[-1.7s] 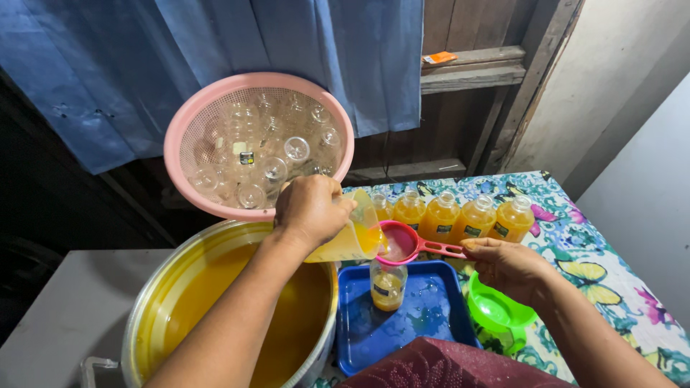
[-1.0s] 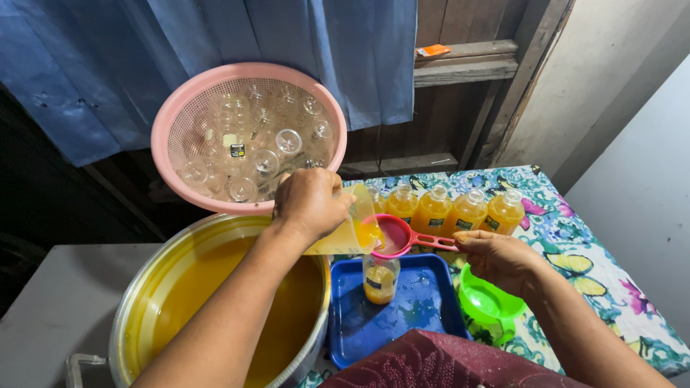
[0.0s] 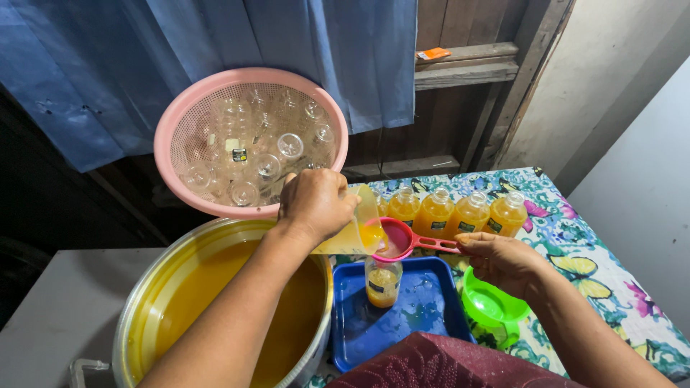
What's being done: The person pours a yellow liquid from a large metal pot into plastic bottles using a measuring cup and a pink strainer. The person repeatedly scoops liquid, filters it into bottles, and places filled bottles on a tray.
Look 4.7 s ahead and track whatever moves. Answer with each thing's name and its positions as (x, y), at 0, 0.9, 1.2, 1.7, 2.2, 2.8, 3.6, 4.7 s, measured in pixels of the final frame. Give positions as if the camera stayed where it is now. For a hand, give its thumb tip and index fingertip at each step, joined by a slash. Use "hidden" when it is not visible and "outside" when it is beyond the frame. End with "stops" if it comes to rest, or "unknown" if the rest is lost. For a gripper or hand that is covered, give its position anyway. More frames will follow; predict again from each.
translucent plastic measuring cup: (350, 228) (354, 227) (354, 227) (355, 227) (356, 227) (358, 228) (358, 228) (364, 226)
left hand: (355, 198)/(343, 198) (355, 198)/(345, 200) (355, 198)/(346, 200) (355, 200)/(346, 200) (358, 200)/(348, 202) (360, 201)/(350, 203) (363, 202)/(352, 203) (370, 205)/(359, 208)

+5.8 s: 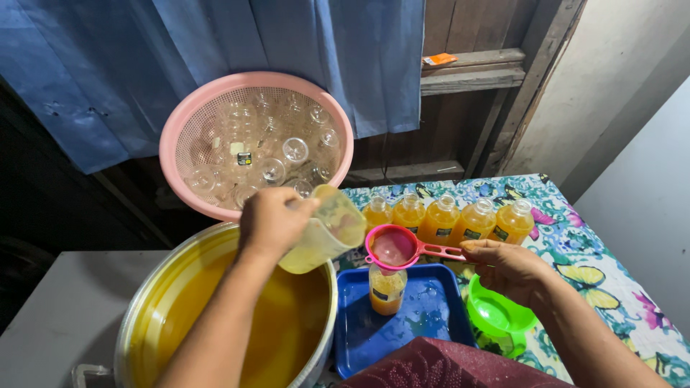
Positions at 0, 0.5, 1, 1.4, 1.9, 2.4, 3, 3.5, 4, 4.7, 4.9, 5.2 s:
translucent plastic measuring cup: (323, 231) (247, 270) (222, 310) (258, 320) (269, 282) (295, 239) (332, 233) (341, 230) (343, 228) (346, 227) stops
left hand: (315, 201)/(299, 209) (244, 247)/(232, 251) (253, 294)/(247, 300) (263, 294)/(253, 297) (255, 255)/(248, 270) (285, 208)/(274, 217) (337, 196)/(324, 195) (348, 196)/(334, 193) (351, 195)/(338, 191) (351, 195)/(340, 190) stops

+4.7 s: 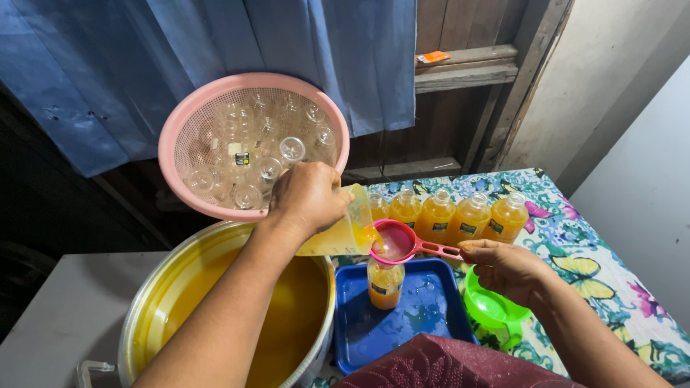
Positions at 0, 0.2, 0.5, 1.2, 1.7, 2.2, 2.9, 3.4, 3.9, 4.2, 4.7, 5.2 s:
translucent plastic measuring cup: (342, 227) (342, 227) (345, 227) (349, 228) (352, 228) (355, 228) (358, 230) (358, 228) (346, 214) (348, 211) (345, 218) (250, 268)
left hand: (347, 196)/(336, 190) (347, 195)/(337, 190) (348, 195)/(340, 190) (352, 194)/(345, 193) (356, 197)/(348, 196) (359, 199)/(348, 199) (362, 201)/(351, 201) (362, 203)/(353, 204) (369, 204)/(366, 206) (373, 204)/(371, 209) (347, 194)/(335, 194) (239, 242)/(228, 252)

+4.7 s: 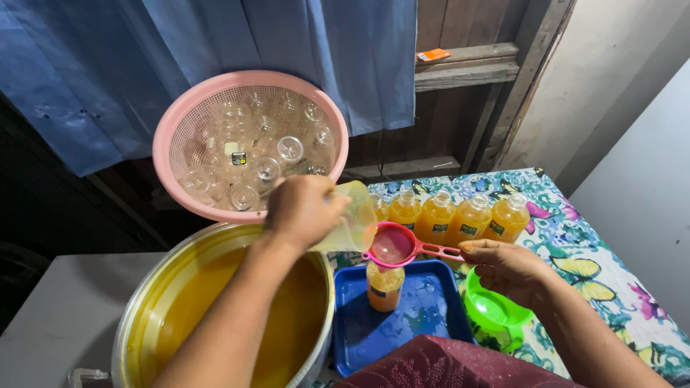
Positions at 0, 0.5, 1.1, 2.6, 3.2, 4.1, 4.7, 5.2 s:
translucent plastic measuring cup: (344, 221) (248, 270) (217, 317) (315, 239) (339, 229) stops
left hand: (346, 196)/(334, 196) (237, 244)/(226, 254) (245, 296)/(235, 300) (309, 207)/(296, 215) (347, 197)/(331, 196) (351, 202)/(335, 203) (349, 202)/(336, 196) (350, 201)/(338, 195)

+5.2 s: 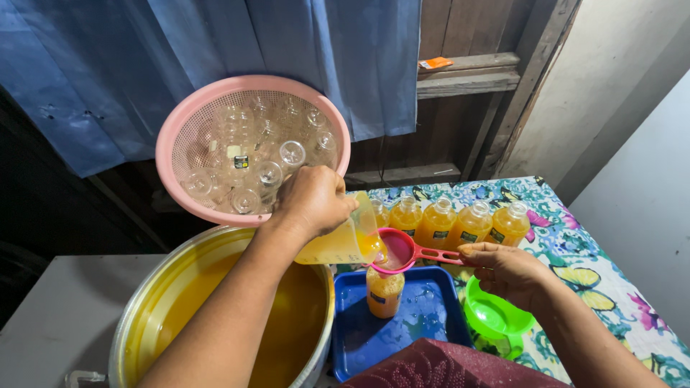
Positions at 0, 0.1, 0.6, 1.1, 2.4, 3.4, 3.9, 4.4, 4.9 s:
translucent plastic measuring cup: (343, 235) (343, 236) (342, 235) (330, 234) (319, 247) (357, 233) (434, 234) (453, 235) (446, 237)
small pink strainer with handle: (396, 250) (396, 251) (396, 252) (395, 255) (429, 306) (392, 336) stops
pink plastic funnel: (388, 267) (388, 267) (388, 267) (388, 267) (420, 310) stops
labelled plastic bottle of yellow juice: (384, 293) (384, 293) (384, 293) (384, 293) (384, 293) (406, 273) (548, 234) (563, 236) (548, 236)
left hand: (353, 205)/(341, 199) (353, 205)/(341, 199) (346, 201)/(331, 204) (317, 201)/(311, 214) (305, 214)/(301, 227) (338, 202)/(330, 221) (415, 206)/(408, 221) (436, 209)/(426, 224) (430, 211)/(421, 225)
right hand: (466, 255)/(462, 252) (465, 255)/(462, 253) (466, 256)/(463, 254) (454, 259)/(452, 260) (445, 305)/(443, 292) (409, 247)/(412, 231) (546, 205)/(553, 190) (560, 219)/(565, 201) (549, 222)/(549, 203)

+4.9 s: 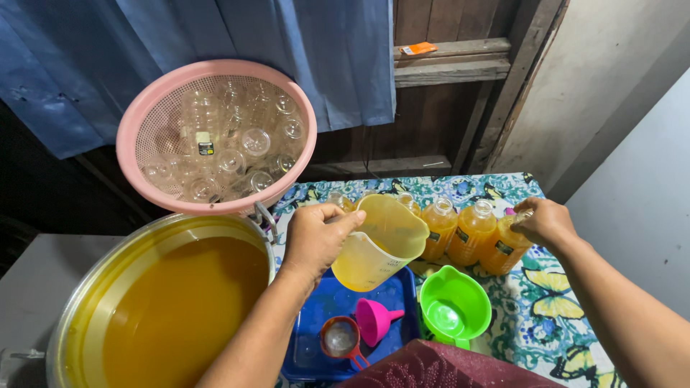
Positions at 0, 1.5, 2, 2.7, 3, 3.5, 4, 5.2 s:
translucent plastic measuring cup: (377, 242) (145, 275) (123, 265) (121, 253) (130, 249) (192, 239) (205, 249) (217, 247)
pink plastic funnel: (374, 320) (374, 320) (374, 320) (374, 320) (374, 320) (374, 320) (374, 320) (379, 221)
labelled plastic bottle of yellow juice: (507, 244) (444, 251) stops
empty clear plastic bottle: (204, 189) (204, 189) (204, 189) (204, 192) (204, 174) (277, 201) (334, 273) (304, 296)
left hand: (362, 215)/(354, 229) (110, 255)/(113, 270) (88, 246)/(94, 259) (88, 238)/(95, 252) (97, 234)/(104, 247) (162, 217)/(168, 226) (175, 226)/(175, 239) (188, 222)/(189, 236)
right hand: (514, 228)/(517, 209) (253, 217)/(254, 206) (214, 196)/(222, 178) (189, 191)/(210, 179) (235, 151)/(234, 156) (301, 199)/(301, 186) (338, 290)/(361, 253) (403, 230)/(394, 197)

